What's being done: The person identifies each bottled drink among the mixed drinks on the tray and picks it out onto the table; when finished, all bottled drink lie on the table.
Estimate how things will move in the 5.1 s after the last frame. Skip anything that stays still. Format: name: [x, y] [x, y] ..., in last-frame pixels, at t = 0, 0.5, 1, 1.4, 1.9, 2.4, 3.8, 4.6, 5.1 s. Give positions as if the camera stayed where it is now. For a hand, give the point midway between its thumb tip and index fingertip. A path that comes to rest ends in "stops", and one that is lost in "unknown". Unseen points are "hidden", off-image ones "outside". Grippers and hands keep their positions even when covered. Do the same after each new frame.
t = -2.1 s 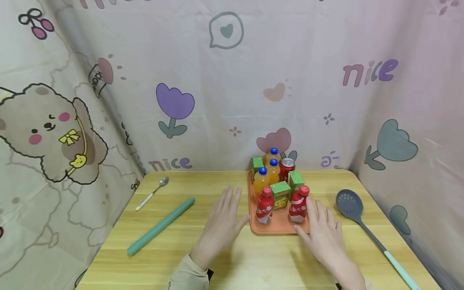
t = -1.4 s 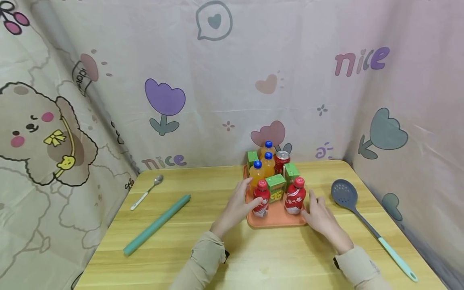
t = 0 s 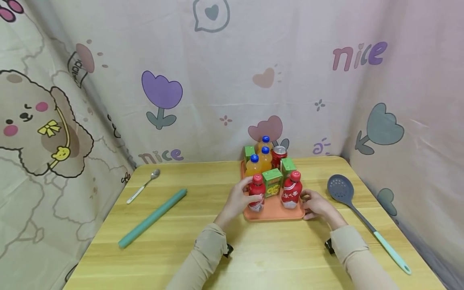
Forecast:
red drink bottle: [257, 193] [251, 186] [235, 179] [218, 170] [208, 163] [198, 154] [188, 157] stops
left hand: [256, 188] [247, 178] [230, 170] [213, 163] [201, 154] [191, 147] [180, 150] [211, 135] [243, 159]

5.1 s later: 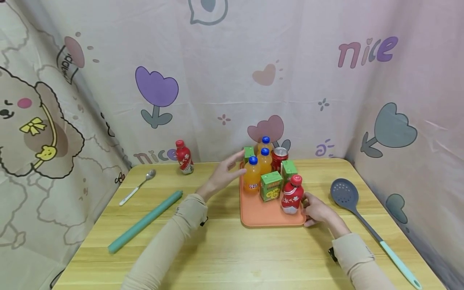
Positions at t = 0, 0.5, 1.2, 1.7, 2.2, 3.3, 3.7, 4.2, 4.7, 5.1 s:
orange soda bottle with blue cap: [252, 176] [251, 175] [252, 175] [251, 174] [244, 171] [219, 162] [207, 158] [201, 155] stops
left hand: [241, 160] [248, 167] [249, 167] [248, 165] [238, 160] [207, 150] [198, 149] [193, 147] stops

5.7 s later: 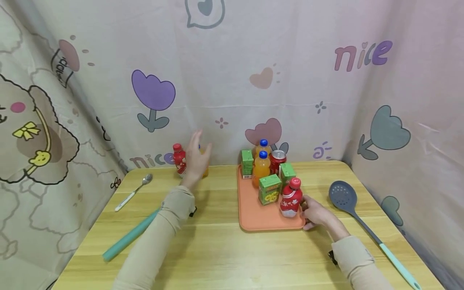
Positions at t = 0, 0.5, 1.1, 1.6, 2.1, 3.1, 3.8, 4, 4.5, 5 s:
red drink bottle: [291, 198] [291, 198] [291, 198] [291, 198] [291, 198] [289, 198] [288, 199] [282, 198] [258, 179] [237, 165]
left hand: [201, 136] [261, 164] [286, 186] [291, 190] [292, 193] [289, 191] [281, 185] [275, 183] [250, 166] [229, 155]

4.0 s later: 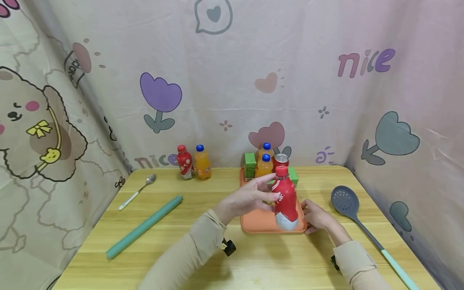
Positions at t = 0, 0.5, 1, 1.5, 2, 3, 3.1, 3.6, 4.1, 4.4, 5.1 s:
red drink bottle: [285, 200] [261, 181] [240, 167] [230, 162] [222, 158] [223, 162] stops
left hand: [278, 185] [253, 168] [232, 157] [223, 155] [217, 152] [218, 157] [218, 157] [217, 158] [228, 148] [250, 162] [260, 165]

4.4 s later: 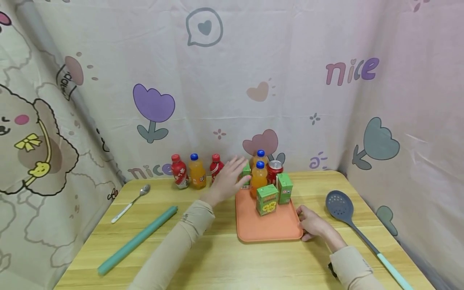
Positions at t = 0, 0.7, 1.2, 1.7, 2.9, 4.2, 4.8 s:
orange soda bottle with blue cap: [259, 178] [259, 178] [259, 178] [259, 178] [247, 176] [228, 182] [205, 181]
left hand: [244, 169] [254, 172] [255, 172] [257, 174] [245, 167] [221, 170] [196, 171]

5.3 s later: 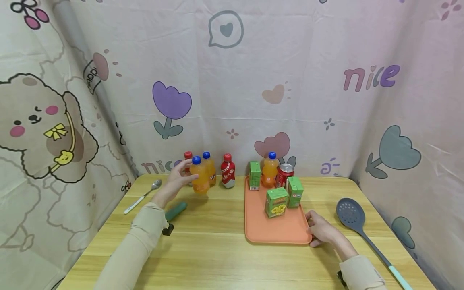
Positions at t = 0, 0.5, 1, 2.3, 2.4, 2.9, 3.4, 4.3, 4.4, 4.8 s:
left hand: [191, 168] [185, 168] [184, 171] [215, 161] [225, 164] [251, 168] [259, 165] [267, 162] stops

